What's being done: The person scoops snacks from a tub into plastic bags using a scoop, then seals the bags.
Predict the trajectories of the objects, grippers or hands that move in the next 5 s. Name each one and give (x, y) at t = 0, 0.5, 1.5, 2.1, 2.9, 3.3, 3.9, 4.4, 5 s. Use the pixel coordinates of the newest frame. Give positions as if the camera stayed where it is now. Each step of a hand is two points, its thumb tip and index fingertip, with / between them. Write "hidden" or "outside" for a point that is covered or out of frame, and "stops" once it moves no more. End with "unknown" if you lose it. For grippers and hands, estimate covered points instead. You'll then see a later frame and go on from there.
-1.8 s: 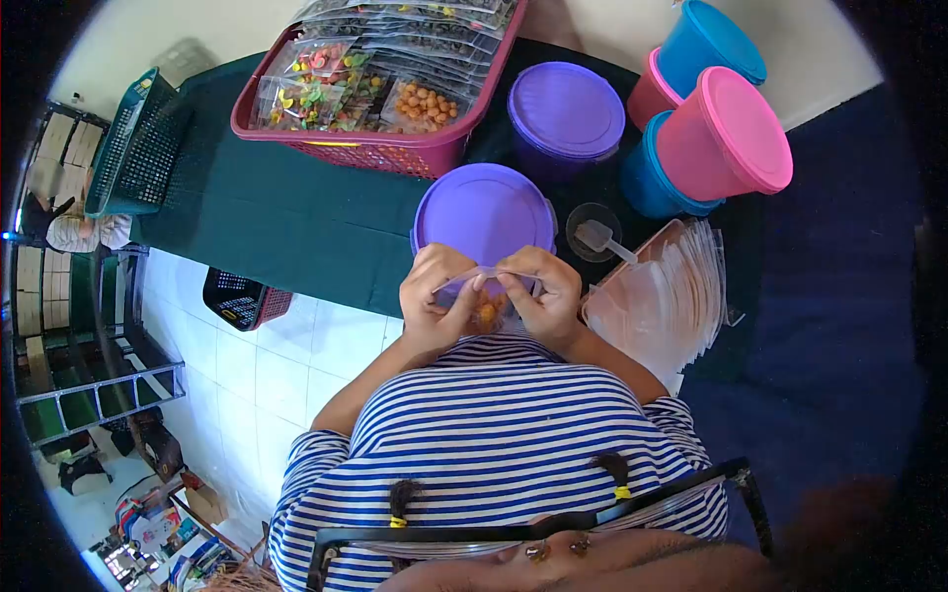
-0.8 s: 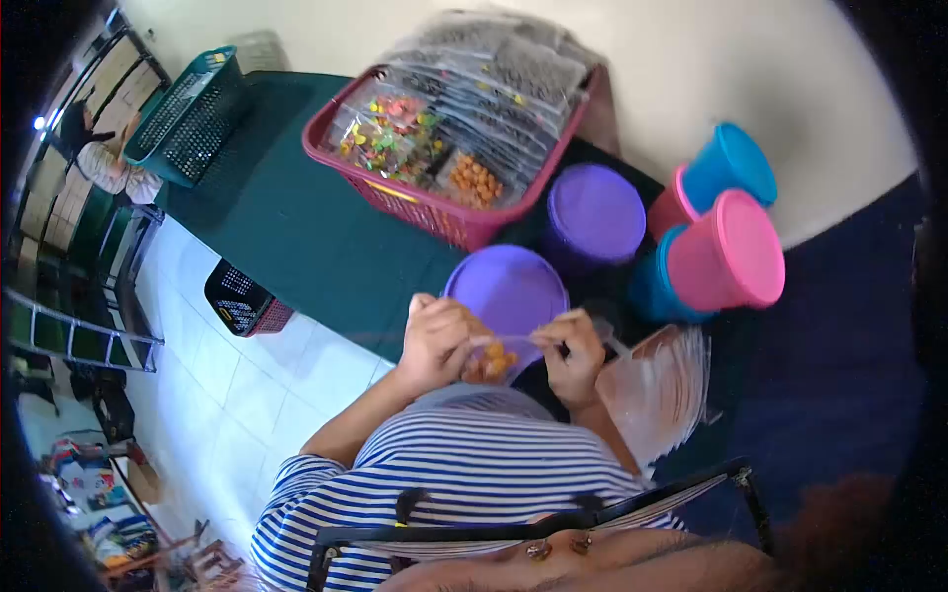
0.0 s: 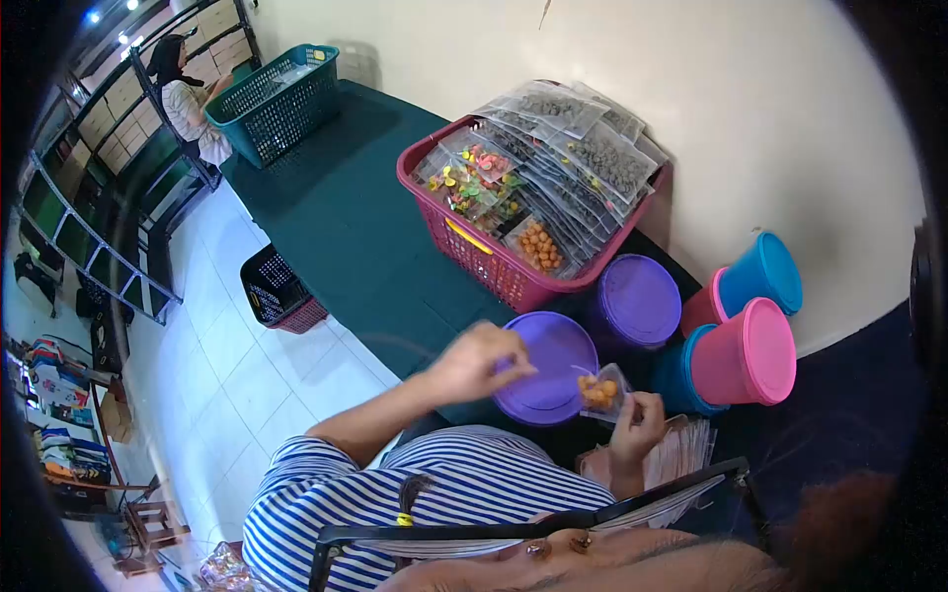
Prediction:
clear bag with a few orange snack balls: (603, 394) (576, 392) (551, 417) (531, 329) (578, 171) (551, 243) hidden hidden hidden
packet full of orange snack balls: (538, 246) (538, 246) (538, 246) (538, 246) (556, 213) (526, 281) (530, 283) (539, 244) (539, 244)
left hand: (527, 380)/(521, 366) (560, 419)/(576, 384) (545, 408)/(531, 395) (513, 343)/(534, 309) (540, 186)/(555, 172) (531, 243)/(545, 246) (516, 272)/(524, 275) (442, 184)/(449, 177) (377, 212)/(381, 204)
right hand: (630, 396)/(631, 400) (563, 398)/(582, 375) (576, 420)/(582, 420) (479, 384)/(495, 344) (623, 163)/(634, 167) (546, 261)/(554, 250) (550, 254)/(551, 249) (563, 240)/(567, 238) (566, 237)/(572, 236)

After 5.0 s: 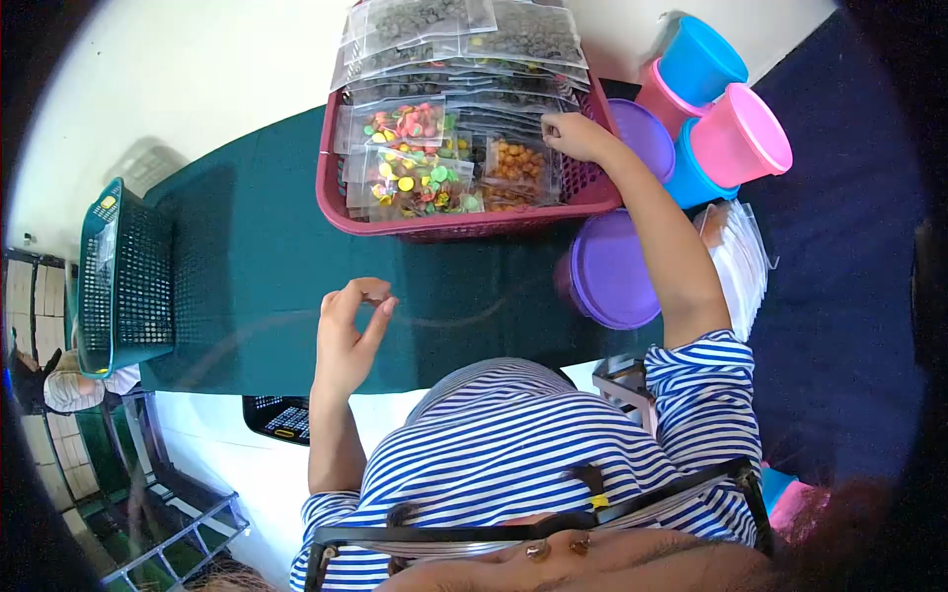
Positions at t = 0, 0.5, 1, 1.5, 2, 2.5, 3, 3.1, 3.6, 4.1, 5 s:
clear plastic zip bag: hidden hidden hidden hidden hidden hidden hidden hidden hidden (720, 302) (741, 289)
left hand: (390, 303)/(382, 290) (415, 282)/(406, 271) (417, 288)/(409, 271) (418, 301)/(409, 286) (504, 303)/(495, 289) (610, 267)/(605, 261) (660, 254)/(657, 247) (662, 251)/(659, 244) unknown
right hand: (545, 138)/(548, 133) (547, 138)/(548, 133) (544, 139)/(547, 134) (541, 133)/(543, 128) (618, 94)/(617, 96) (763, 257)/(763, 256) (757, 280)/(758, 279) (750, 285)/(750, 284) (724, 293)/(722, 291) (716, 303)/(716, 295) (751, 281)/(751, 276)

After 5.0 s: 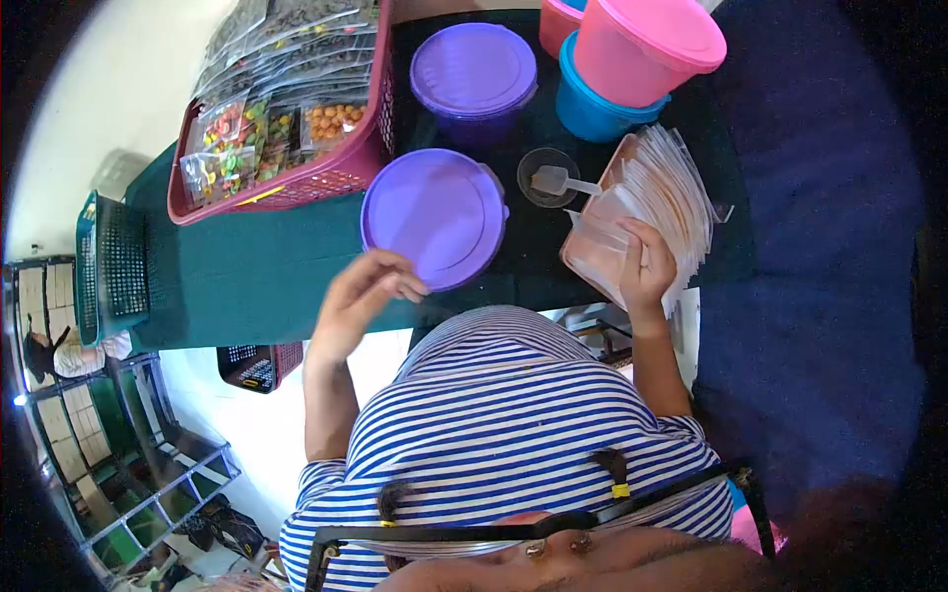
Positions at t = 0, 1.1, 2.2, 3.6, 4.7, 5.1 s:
clear plastic zip bag: (604, 244) (433, 232) (459, 234) (478, 211) (347, 283) (319, 253)
left hand: (398, 278)/(412, 266) (459, 266)/(447, 262) (473, 267)/(474, 273) (451, 280)/(442, 234) (384, 308)/(379, 257) (331, 264)/(319, 233)
right hand: (628, 233)/(626, 224) (463, 267)/(472, 260) (471, 284)/(481, 276) (486, 261)/(484, 233) (382, 299)/(375, 269) (416, 297)/(418, 282)

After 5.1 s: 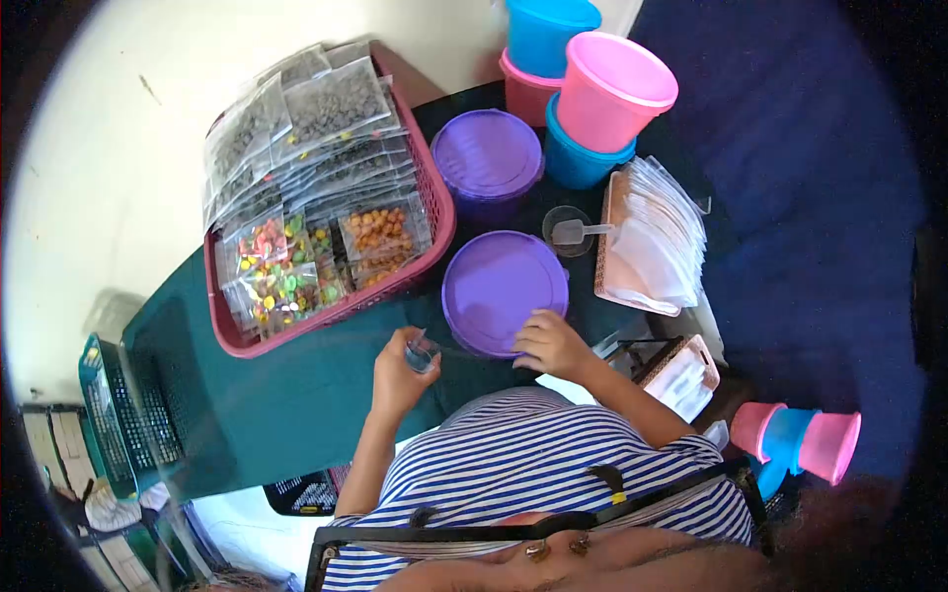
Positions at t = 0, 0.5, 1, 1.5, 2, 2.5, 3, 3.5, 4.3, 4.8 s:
clear plastic zip bag: (422, 351) (412, 358) (430, 376) (447, 351) (451, 350) (454, 350) (462, 349) (462, 354) (502, 346) (524, 332)
round purple tub lid: (505, 293) (562, 196) (476, 149) stops
translucent plastic scoop: (573, 232) (571, 233) (570, 234) (568, 235) (569, 233) (571, 213) (518, 294) (511, 301) (542, 285) (551, 286)
left hand: (437, 358)/(417, 332) (430, 362)/(409, 336) (450, 376)/(424, 358) (467, 341)/(435, 339) (470, 341)/(446, 339) (472, 343)/(445, 340) (480, 343)/(451, 336) (480, 347)/(448, 340) (511, 345)/(473, 318) (540, 330)/(502, 302)
right hand: (521, 361)/(520, 347) (556, 271)/(565, 267) (505, 188)/(508, 167) (586, 246)/(586, 233) (581, 226)/(582, 222) (599, 214)/(595, 206) (543, 291)/(534, 283) (540, 302)/(536, 286) (561, 267)/(564, 253) (569, 269)/(571, 248)

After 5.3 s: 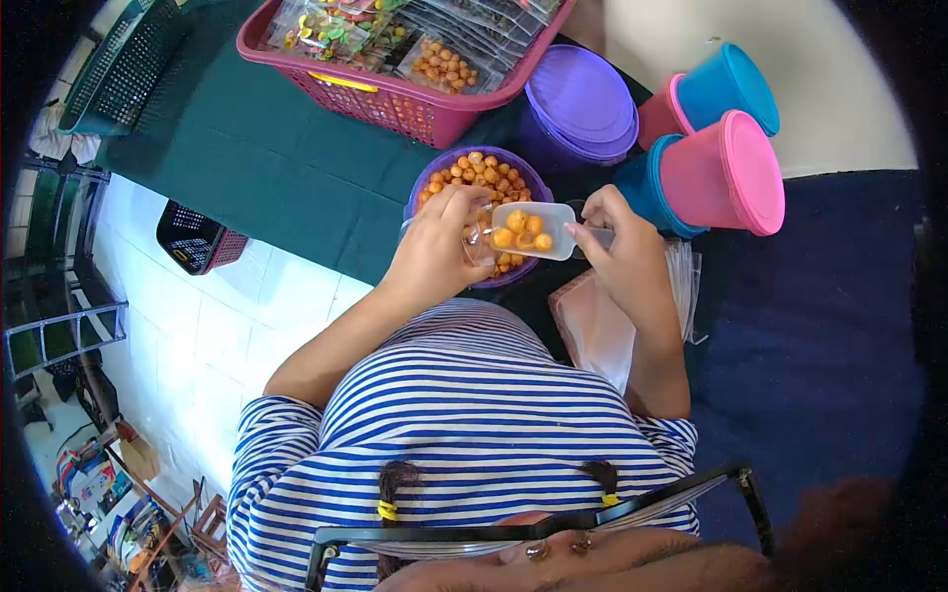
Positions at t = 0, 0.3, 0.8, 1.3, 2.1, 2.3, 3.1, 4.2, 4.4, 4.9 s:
clear plastic zip bag: (476, 240) (478, 239) (480, 239) (487, 240) (489, 243) (489, 242) (451, 272) (462, 269) (464, 265) (462, 272)
translucent plastic scoop: (536, 231) (540, 227) (541, 230) (551, 227) (552, 234) (548, 234) (511, 202) (506, 229) (517, 230) (514, 233)
left hand: (488, 255)/(483, 192) (491, 256)/(486, 195) (492, 253)/(488, 194) (496, 257)/(495, 196) (501, 258)/(499, 195) (498, 258)/(498, 196) (472, 268)/(525, 217) (503, 272)/(538, 240) (505, 281)/(548, 255) (510, 284)/(531, 264)
right hand: (569, 227)/(589, 216) (574, 224)/(593, 214) (574, 227)/(592, 214) (585, 224)/(604, 207) (586, 227)/(608, 211) (580, 228)/(604, 211) (566, 235)/(577, 238) (526, 261)/(519, 258) (544, 265)/(549, 268) (545, 268)/(539, 260)

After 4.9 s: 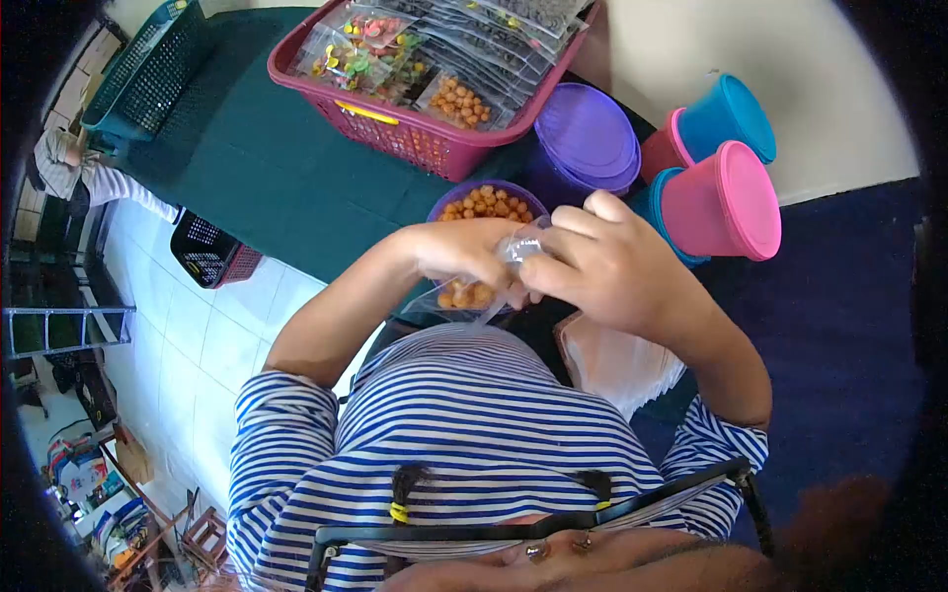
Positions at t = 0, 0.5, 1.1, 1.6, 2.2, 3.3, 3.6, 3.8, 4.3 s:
clear plastic zip bag: (471, 289) (391, 219) (415, 213) (429, 223) (421, 223) (423, 232) (421, 227) (427, 223) (429, 243)
translucent plastic scoop: (520, 247) (508, 258) (503, 252) (479, 235) (467, 224) (481, 249) (490, 245) (492, 240) (476, 247)
left hand: (517, 300)/(537, 283) (406, 234)/(401, 211) (423, 232)/(420, 192) (435, 249)/(445, 196) (427, 248)/(441, 195) (426, 250)/(427, 210) (428, 245)/(428, 199) (425, 246)/(430, 192) (430, 266)/(452, 215)
right hand: (549, 280)/(543, 272) (534, 260)/(532, 249) (527, 267)/(538, 272) (504, 241)/(525, 236) (489, 226)/(507, 220) (490, 262)/(499, 256) (503, 260)/(517, 256) (514, 253)/(529, 253) (498, 257)/(517, 247)

